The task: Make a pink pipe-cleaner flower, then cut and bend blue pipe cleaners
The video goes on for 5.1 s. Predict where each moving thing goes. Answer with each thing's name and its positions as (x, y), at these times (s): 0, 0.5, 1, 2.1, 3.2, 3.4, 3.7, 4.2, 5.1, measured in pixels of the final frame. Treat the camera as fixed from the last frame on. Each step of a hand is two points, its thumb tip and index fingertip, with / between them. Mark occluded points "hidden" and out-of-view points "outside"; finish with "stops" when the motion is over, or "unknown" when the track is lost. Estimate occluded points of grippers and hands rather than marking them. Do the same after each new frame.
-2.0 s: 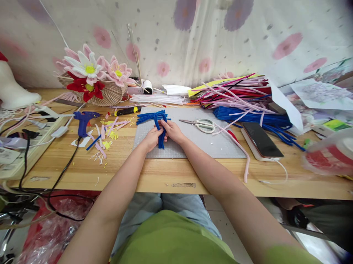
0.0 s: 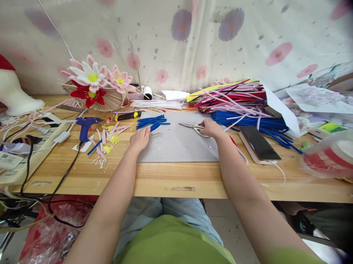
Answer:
bunch of blue pipe cleaners: (153, 128) (151, 128) (160, 128) (163, 129) (152, 133) (149, 124) stops
white-handled scissors: (197, 128) (183, 121) (172, 132) (177, 130) (196, 122) (197, 121) (196, 122) (195, 122) (201, 123)
left hand: (149, 129)/(149, 133) (147, 127)/(147, 132) (156, 128)/(156, 134) (160, 132)/(160, 137) (153, 133)/(155, 126) (157, 138)/(158, 122) (156, 133)/(158, 129) (184, 143)/(178, 132) (149, 148)/(155, 141)
right hand: (202, 131)/(201, 126) (188, 113)/(178, 122) (178, 120)/(165, 138) (179, 121)/(174, 134) (196, 125)/(199, 122) (197, 124)/(200, 121) (196, 125)/(201, 119) (196, 125)/(198, 121) (175, 134)/(182, 125)

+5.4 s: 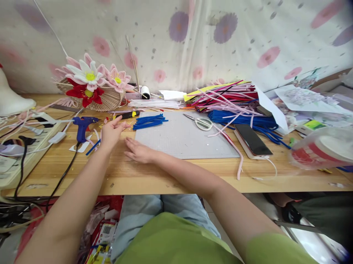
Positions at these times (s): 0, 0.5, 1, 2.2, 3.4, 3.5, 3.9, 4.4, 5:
short blue pipe cleaner: hidden hidden hidden (165, 120) (164, 125) (164, 125) (167, 127) stops
left hand: (125, 122)/(122, 115) (157, 143)/(159, 135) (140, 118)/(140, 120) (156, 125)/(157, 125) (167, 132)/(167, 131) (168, 132)/(167, 131) (170, 136)/(169, 134) (172, 134)/(167, 125) (171, 136)/(167, 129)
right hand: (128, 149)/(128, 137) (172, 124)/(167, 122) (158, 123)/(156, 123) (175, 117)/(174, 116) (165, 128)/(170, 129) (165, 128)/(170, 129) (168, 123)/(171, 126) (173, 120)/(173, 122) (171, 122)/(166, 122)

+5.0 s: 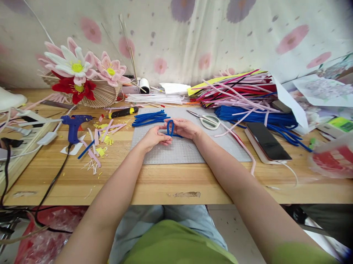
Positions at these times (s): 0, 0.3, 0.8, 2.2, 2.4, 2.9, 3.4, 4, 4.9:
short blue pipe cleaner: (170, 127) (171, 129) (173, 132) (179, 121) (184, 124) stops
short blue pipe cleaner: (174, 135) (174, 135) (174, 135) (174, 135) (167, 136) (166, 122) (165, 129) stops
left hand: (172, 137)/(168, 129) (174, 139)/(169, 129) (176, 142)/(170, 128) (162, 133)/(160, 128) (159, 134)/(159, 133) (159, 128)/(160, 127) (167, 130)/(169, 131) (170, 134)/(169, 133) (170, 134)/(170, 134)
right hand: (173, 122)/(167, 121) (171, 122)/(168, 122) (171, 124)/(171, 124) (176, 117)/(176, 121) (176, 117)/(175, 116) (167, 122)/(169, 125) (165, 122)/(167, 125) (163, 125)/(166, 127) (164, 126)/(168, 128)

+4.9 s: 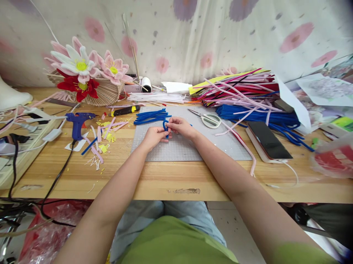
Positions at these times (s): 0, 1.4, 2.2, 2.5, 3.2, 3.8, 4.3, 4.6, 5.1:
short blue pipe cleaner: (165, 126) (173, 129) (175, 125) (174, 126) (183, 127) stops
short blue pipe cleaner: hidden hidden hidden hidden hidden (154, 123) (165, 123) (166, 119) (168, 119)
left hand: (171, 132)/(171, 132) (176, 134)/(176, 132) (173, 129)/(170, 130) (176, 134)/(172, 137) (144, 120)/(140, 113) (148, 125)/(148, 123) (158, 123)/(160, 124) (159, 124)/(161, 123) (166, 125)/(168, 126)
right hand: (165, 124)/(169, 126) (171, 120)/(173, 121) (176, 115)/(177, 117) (175, 116)/(176, 118) (188, 112)/(186, 115) (186, 115)/(185, 116) (171, 122)/(170, 120) (173, 116)/(171, 121) (170, 121)/(170, 124)

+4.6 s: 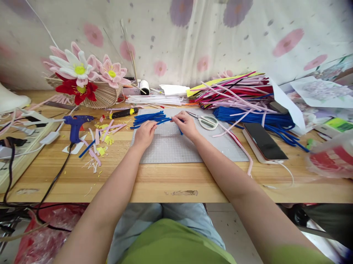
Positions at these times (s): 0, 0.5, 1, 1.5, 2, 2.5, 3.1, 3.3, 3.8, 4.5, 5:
short blue pipe cleaner: (181, 131) (181, 131) (181, 131) (181, 131) (181, 131) (181, 131) (181, 131) (181, 131) (181, 131) (174, 124) (163, 135)
short blue pipe cleaner: (163, 121) (166, 122) (165, 127) (169, 128) (170, 128) (171, 129) (171, 130) (170, 129) (169, 128) (158, 128) (158, 126)
left hand: (157, 126)/(159, 125) (164, 127)/(166, 128) (168, 131)/(170, 133) (171, 133)/(169, 129) (172, 133)/(166, 126) (173, 135)/(168, 125) (171, 132)/(170, 128) (172, 135)/(170, 132) (169, 135)/(165, 123) (158, 128)/(158, 125) (164, 128)/(161, 129)
right hand: (170, 118)/(169, 123) (167, 123)/(168, 126) (165, 126)/(166, 128) (171, 121)/(166, 119) (171, 122)/(170, 123) (171, 121)/(173, 122) (173, 120)/(176, 121) (173, 120)/(174, 121) (174, 115)/(174, 117) (178, 129)/(178, 129) (171, 126)/(170, 127)

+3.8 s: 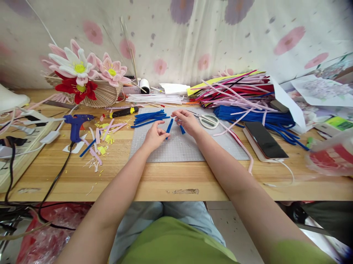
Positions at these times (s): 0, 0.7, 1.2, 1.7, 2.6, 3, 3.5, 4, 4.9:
short blue pipe cleaner: hidden hidden hidden (177, 124) (166, 129) (169, 127) (168, 125) (170, 129) (167, 130)
short blue pipe cleaner: (182, 129) (175, 124) (165, 134) (165, 134) (165, 134) hidden hidden hidden hidden
short blue pipe cleaner: (169, 127) (159, 127) (159, 125) (161, 125) (163, 129) stops
left hand: (170, 134)/(166, 122) (158, 127)/(158, 125) (165, 127)/(162, 128) (164, 129)/(162, 127) (169, 133)/(162, 127) (165, 131)/(162, 126) (161, 131)/(159, 125) (161, 133)/(160, 125) (165, 132)/(164, 128)
right hand: (175, 114)/(174, 116) (179, 128)/(179, 128) (171, 125)/(171, 126) (182, 127)/(179, 124) (165, 127)/(164, 127) (171, 124)/(167, 122) (172, 126)/(172, 123) (173, 134)/(166, 123) (168, 129)/(170, 128)

